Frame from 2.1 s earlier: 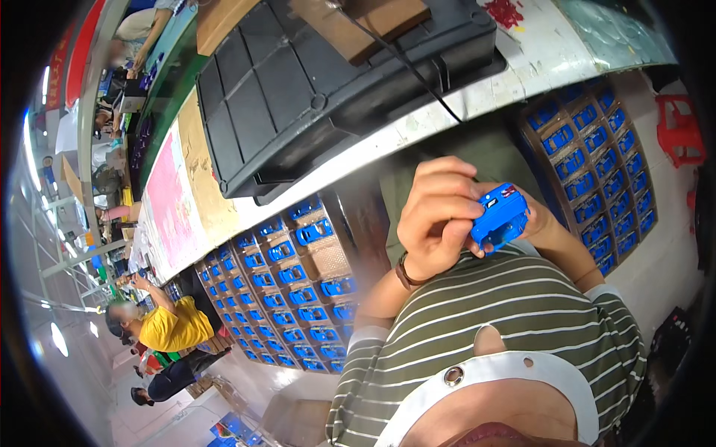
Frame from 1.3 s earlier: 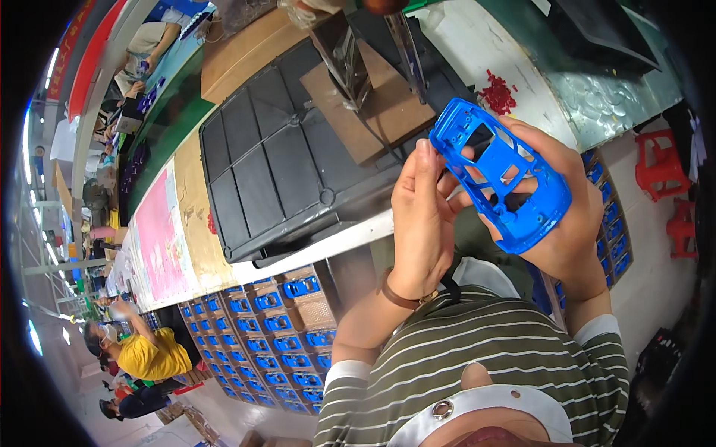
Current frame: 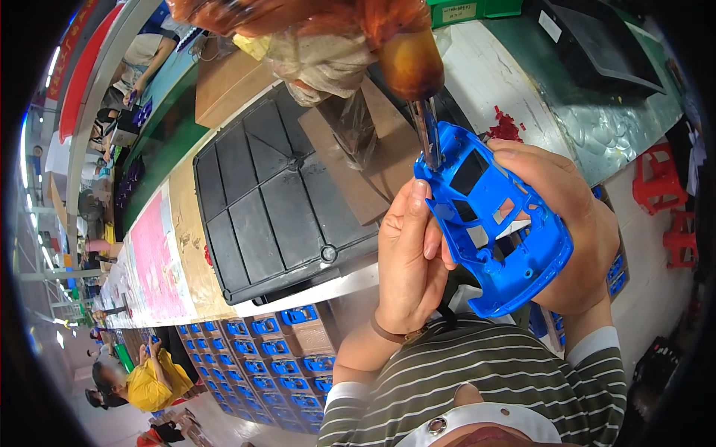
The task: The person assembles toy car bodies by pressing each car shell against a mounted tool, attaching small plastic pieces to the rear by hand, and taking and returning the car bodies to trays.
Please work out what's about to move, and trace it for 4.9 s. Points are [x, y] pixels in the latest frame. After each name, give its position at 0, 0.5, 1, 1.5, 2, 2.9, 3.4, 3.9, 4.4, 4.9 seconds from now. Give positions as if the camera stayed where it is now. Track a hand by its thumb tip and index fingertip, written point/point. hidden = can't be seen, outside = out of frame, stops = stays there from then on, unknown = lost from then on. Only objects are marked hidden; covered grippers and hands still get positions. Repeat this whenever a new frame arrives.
blue toy car body: [494, 219] [494, 223] [496, 224] [497, 224] [498, 224] [496, 222] [494, 220] [493, 216] [514, 324] [330, 364]
left hand: [414, 183]/[443, 177] [411, 183]/[440, 174] [410, 185]/[439, 170] [413, 184]/[439, 170] [414, 187]/[439, 171] [408, 186]/[434, 171] [410, 184]/[437, 171] [429, 186]/[454, 169] [439, 244]/[489, 262] [321, 386]/[324, 350]
right hand: [485, 236]/[502, 160] [485, 230]/[502, 161] [496, 223]/[504, 166] [497, 224]/[512, 161] [494, 219]/[504, 162] [496, 220]/[507, 159] [488, 224]/[505, 157] [488, 238]/[501, 171] [517, 352]/[535, 317] [423, 372]/[364, 347]

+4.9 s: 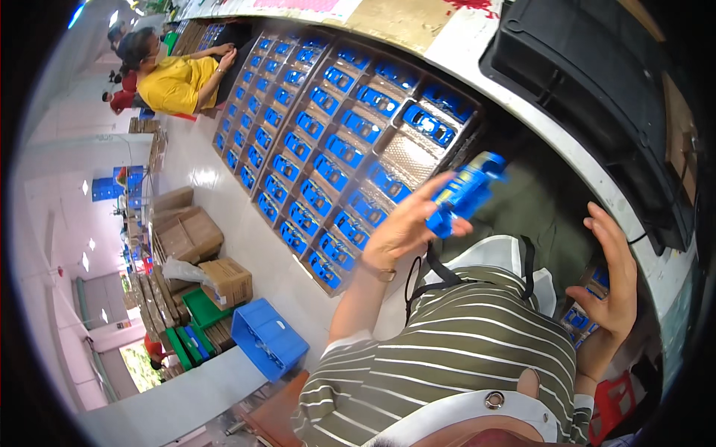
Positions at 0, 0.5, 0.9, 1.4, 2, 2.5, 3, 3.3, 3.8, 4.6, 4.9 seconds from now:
blue toy car body: [465, 194] [395, 149] [406, 155] stops
blue toy car body: [388, 184] [388, 184] [388, 184] [368, 177] [602, 199] [612, 256] [623, 281] [617, 285] [615, 271] [643, 277] [637, 286]
small red plastic taillight: hidden hidden hidden hidden hidden hidden [644, 296] [625, 302] [613, 299] [634, 305] [622, 301]
left hand: [437, 204]/[455, 176] [416, 154]/[385, 141] [382, 192]/[390, 174] [361, 192]/[364, 159] [588, 170]/[589, 188] [612, 200]/[613, 222] [621, 227]/[626, 244] [616, 229]/[620, 247] [613, 221]/[614, 243] [638, 224]/[638, 246] [637, 235]/[640, 257]
right hand: [567, 295]/[596, 221] [572, 294]/[589, 243] [618, 295]/[634, 261] [668, 297]/[676, 288] [683, 249]/[687, 243] [689, 245]/[690, 236] [645, 298]/[648, 291] [628, 303]/[630, 298] [615, 300]/[622, 299] [631, 305]/[643, 299] [638, 298]/[662, 288]

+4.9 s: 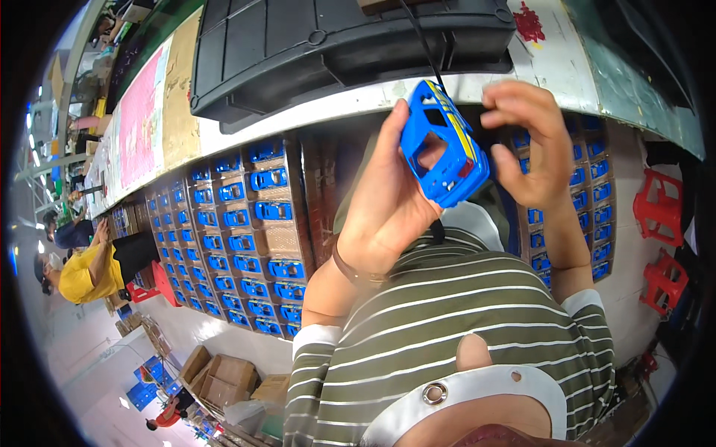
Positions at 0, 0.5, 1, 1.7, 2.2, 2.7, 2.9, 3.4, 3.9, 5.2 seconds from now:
blue toy car body: [443, 144] [447, 172] [471, 142] [523, 25] [512, 0] outside stops
small red plastic taillight: [465, 169] [455, 192] hidden hidden hidden hidden hidden hidden hidden hidden
left hand: [396, 103]/[439, 110] [405, 124]/[465, 162] [465, 203]/[458, 122] [428, 2]/[470, 15] outside outside outside outside outside outside
right hand: [494, 142]/[499, 101] [445, 154]/[431, 105] [472, 144]/[474, 81] [544, 49]/outside [509, 15]/outside unknown

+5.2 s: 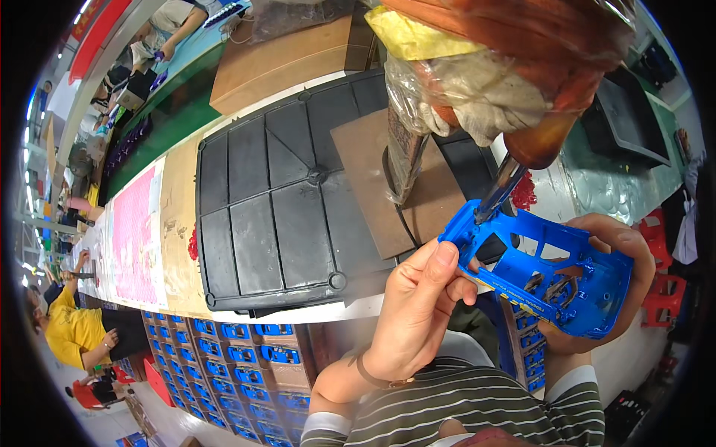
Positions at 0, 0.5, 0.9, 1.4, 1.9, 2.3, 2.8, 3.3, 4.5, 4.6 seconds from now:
blue toy car body: [537, 267] [537, 268] [536, 267] [534, 255] [515, 334] [464, 357] [438, 353] [440, 346] [413, 381] [418, 379]
left hand: [440, 247]/[480, 240] [441, 244]/[480, 237] [440, 242]/[479, 235] [445, 233]/[483, 235] [472, 316]/[480, 273] [418, 395]/[401, 357] [202, 273]/[198, 265] [187, 275]/[189, 269] [356, 397]/[369, 390] [361, 402]/[370, 396]
right hand: [525, 338]/[617, 226] [525, 334]/[613, 226] [523, 337]/[613, 227] [518, 307]/[612, 221] [571, 373]/[561, 268] [488, 366]/[453, 330] [460, 375]/[437, 321] [464, 368]/[442, 314] [431, 401]/[411, 364] [434, 401]/[416, 357]

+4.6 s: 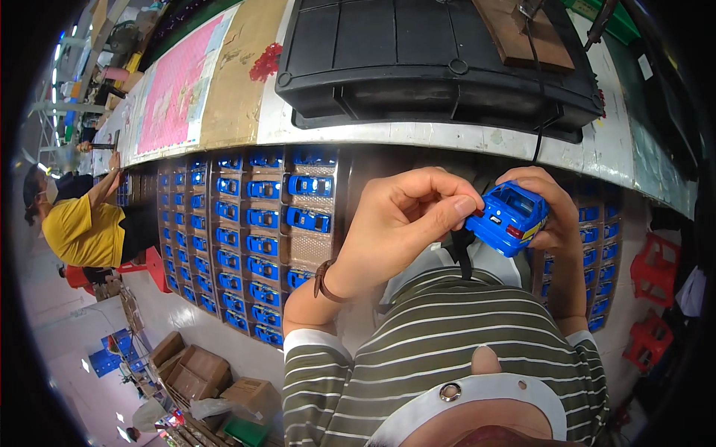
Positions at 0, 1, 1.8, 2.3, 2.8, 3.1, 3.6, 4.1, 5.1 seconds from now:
blue toy car body: [508, 218] [508, 214] [507, 215] [504, 215] [504, 214] [505, 211] [515, 208] [566, 175] [623, 100]
small red plastic taillight: [515, 231] [517, 224] [512, 223] [516, 220] [508, 220] [509, 215] [538, 209] hidden hidden
small red plastic taillight: [479, 212] [482, 198] [482, 207] [483, 206] [480, 198] [481, 196] [495, 200] hidden hidden
left hand: [469, 201]/[475, 201] [472, 199]/[479, 189] [476, 203]/[472, 198] [479, 198]/[477, 189] [471, 192]/[475, 180] [479, 193]/[482, 185] [478, 206]/[482, 167] [534, 155]/[530, 114] [569, 58]/[588, 76]
right hand: [516, 258]/[513, 185] [526, 257]/[517, 183] [516, 256]/[511, 186] [518, 254]/[507, 186] [507, 249]/[506, 184] [516, 250]/[509, 185] [527, 252]/[507, 180] [599, 260]/[587, 150] [611, 128]/[645, 64]

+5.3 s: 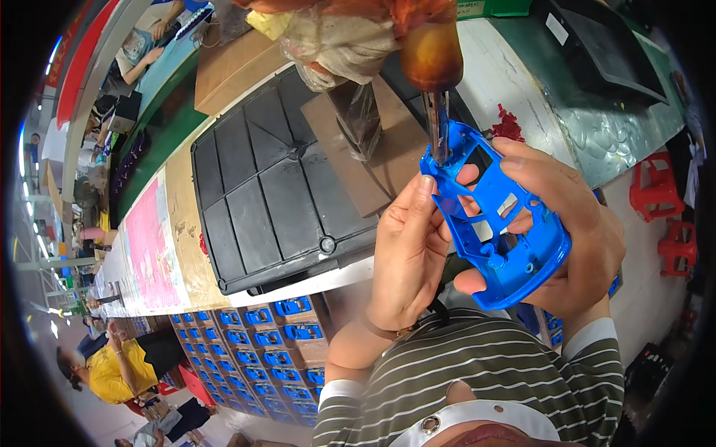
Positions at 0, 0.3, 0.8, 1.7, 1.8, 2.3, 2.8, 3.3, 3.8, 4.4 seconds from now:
right hand: [461, 288]/[507, 163] [460, 293]/[510, 165] [464, 286]/[514, 170] [464, 296]/[519, 167] [465, 295]/[520, 168] [464, 301]/[520, 166] [463, 302]/[529, 165] [459, 309]/[527, 167] [452, 307]/[524, 163] [452, 309]/[521, 161]

